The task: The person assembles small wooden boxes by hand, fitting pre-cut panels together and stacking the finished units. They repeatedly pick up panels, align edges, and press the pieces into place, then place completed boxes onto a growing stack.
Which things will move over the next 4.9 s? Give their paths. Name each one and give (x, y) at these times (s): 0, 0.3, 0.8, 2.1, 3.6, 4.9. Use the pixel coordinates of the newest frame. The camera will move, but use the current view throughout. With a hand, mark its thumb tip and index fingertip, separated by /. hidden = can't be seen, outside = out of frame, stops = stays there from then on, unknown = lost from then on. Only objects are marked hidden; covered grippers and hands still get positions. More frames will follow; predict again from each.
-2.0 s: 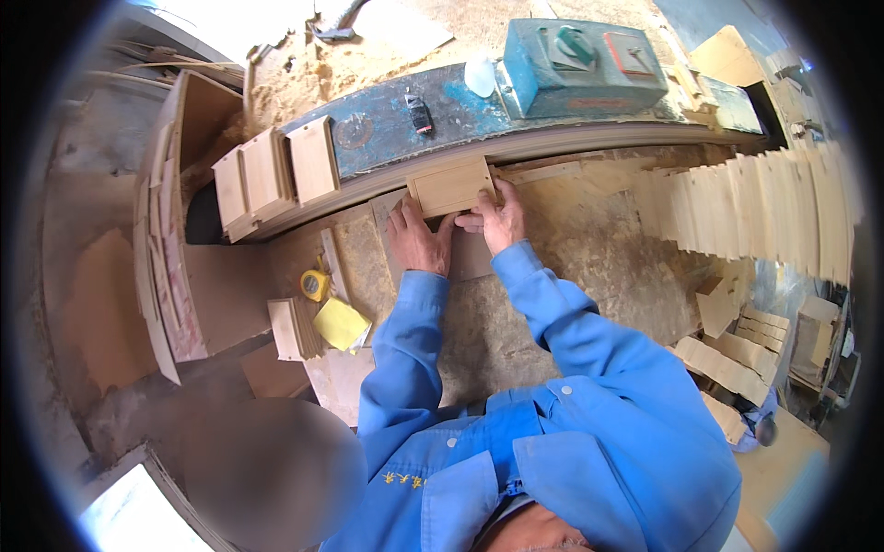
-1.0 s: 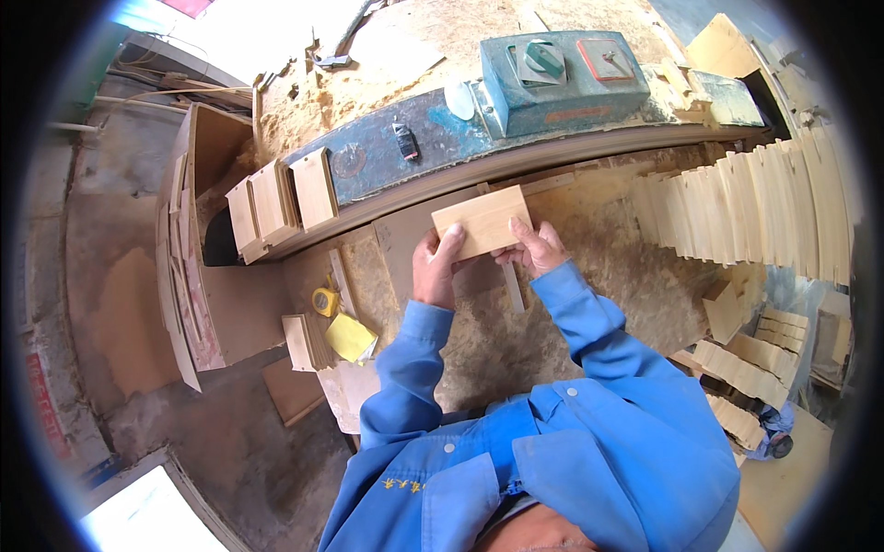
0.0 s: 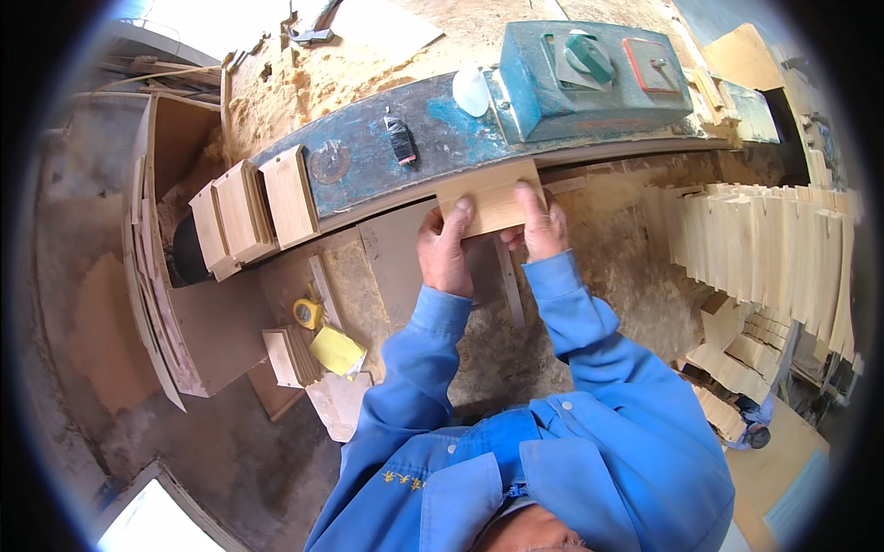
wooden box with lid: (489, 197) (461, 206) (457, 238) (473, 223) (440, 206) (461, 276)
left hand: (458, 204)/(458, 199) (429, 211)/(436, 207) (432, 268)/(410, 226) (440, 238)/(445, 228) (406, 220)/(417, 217) (392, 282)/(425, 257)
right hand: (519, 184)/(508, 198) (491, 190)/(485, 200) (500, 232)/(488, 203) (507, 212)/(500, 219) (473, 192)/(472, 197) (502, 254)/(476, 216)

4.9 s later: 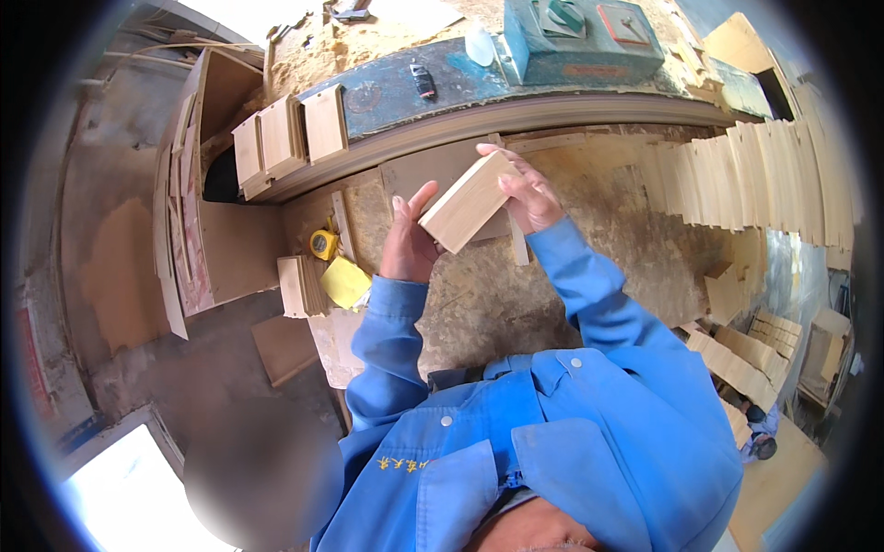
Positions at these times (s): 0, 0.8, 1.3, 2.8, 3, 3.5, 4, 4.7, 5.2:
wooden box with lid: (468, 201) (470, 184) (473, 170) (473, 166) (467, 166) (482, 180) (469, 179) (464, 172) (464, 169)
left hand: (406, 203)/(437, 189) (461, 196)/(447, 185) (470, 206)/(453, 187) (469, 187)/(457, 167) (457, 161)/(445, 165) (483, 208)/(453, 176) (455, 171)/(452, 167) (442, 159)/(446, 165) (442, 157)/(446, 164)
right hand: (505, 177)/(484, 150) (491, 215)/(498, 189) (486, 203)/(498, 179) (486, 196)/(498, 170) (481, 197)/(494, 173) (506, 209)/(517, 175) (483, 166)/(477, 159) (475, 151)/(470, 159) (474, 149)/(471, 155)

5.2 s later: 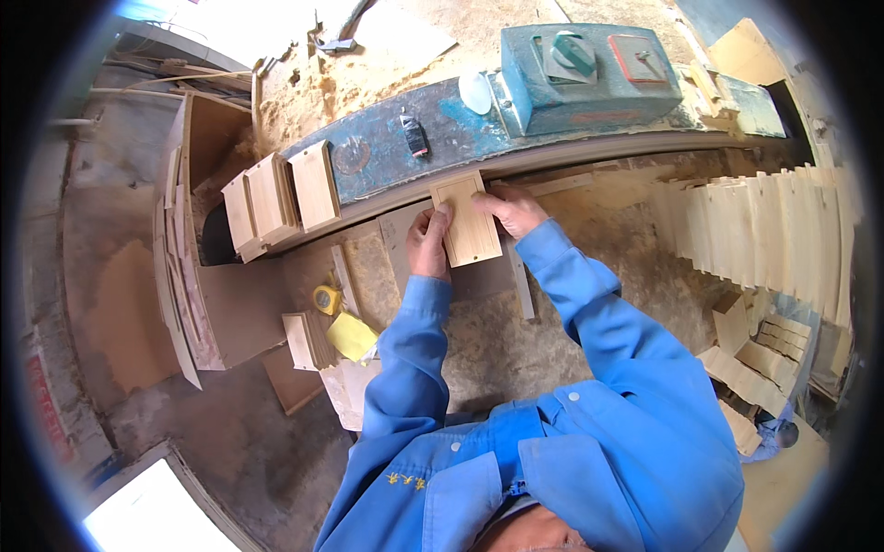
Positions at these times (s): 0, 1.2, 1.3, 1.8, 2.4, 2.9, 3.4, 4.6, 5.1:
wooden box with lid: (466, 218) (533, 242) (534, 241) (524, 252) (508, 246) (459, 244) (449, 196) (603, 305) (689, 320)
left hand: (442, 207)/(447, 211) (476, 272)/(487, 243) (474, 276)/(483, 243) (474, 277)/(464, 242) (464, 269)/(446, 244) (401, 251)/(419, 248) (419, 217)/(412, 214) (570, 328)/(571, 300) (671, 326)/(679, 294)
right hand: (474, 199)/(473, 200) (573, 224)/(555, 202) (580, 223)/(561, 200) (587, 248)/(563, 217) (565, 239)/(545, 217) (500, 241)/(496, 229) (486, 196)/(489, 190) (621, 324)/(621, 315) (701, 356)/(703, 352)

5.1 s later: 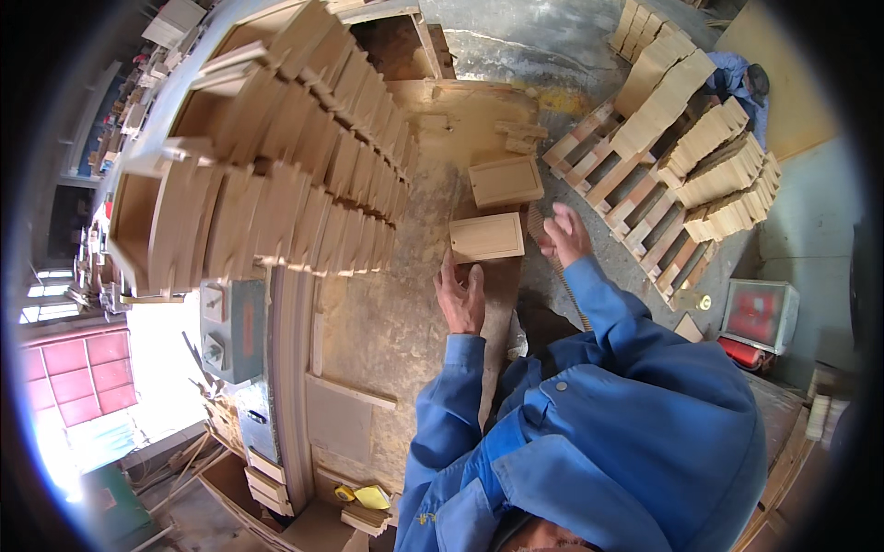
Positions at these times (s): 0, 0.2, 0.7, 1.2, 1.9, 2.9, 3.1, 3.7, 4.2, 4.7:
wooden box with lid: (486, 237) (496, 228) (479, 201) stops
wooden box with lid: (506, 182) (506, 182) (506, 182) (481, 162) (471, 163) stops
open wooden box without lid: (149, 228) (149, 228) (149, 228) (149, 228) (149, 228) (150, 212) (150, 214) (341, 378) (396, 380) (411, 356)
flat wooden lid panel: (267, 465) (267, 465) (267, 465) (267, 465) (267, 465) (267, 465) (267, 465) (267, 465) (257, 463) (260, 424)
left hand: (477, 269)/(449, 249) (488, 255)/(455, 238) (473, 224)/(438, 213) (467, 190)/(435, 178) (464, 194)/(435, 189) (468, 316)/(457, 309) (463, 327)/(454, 316) (381, 437)/(371, 432) (267, 460)/(257, 461) (256, 416)/(236, 415)
right hand: (547, 221)/(553, 208) (525, 218)/(538, 193) (504, 211)/(518, 183) (499, 200)/(513, 174) (498, 193)/(505, 169) (218, 188)/(173, 191) (206, 179)/(161, 175) (386, 367)/(377, 360) (401, 375)/(387, 365) (417, 329)/(394, 315)

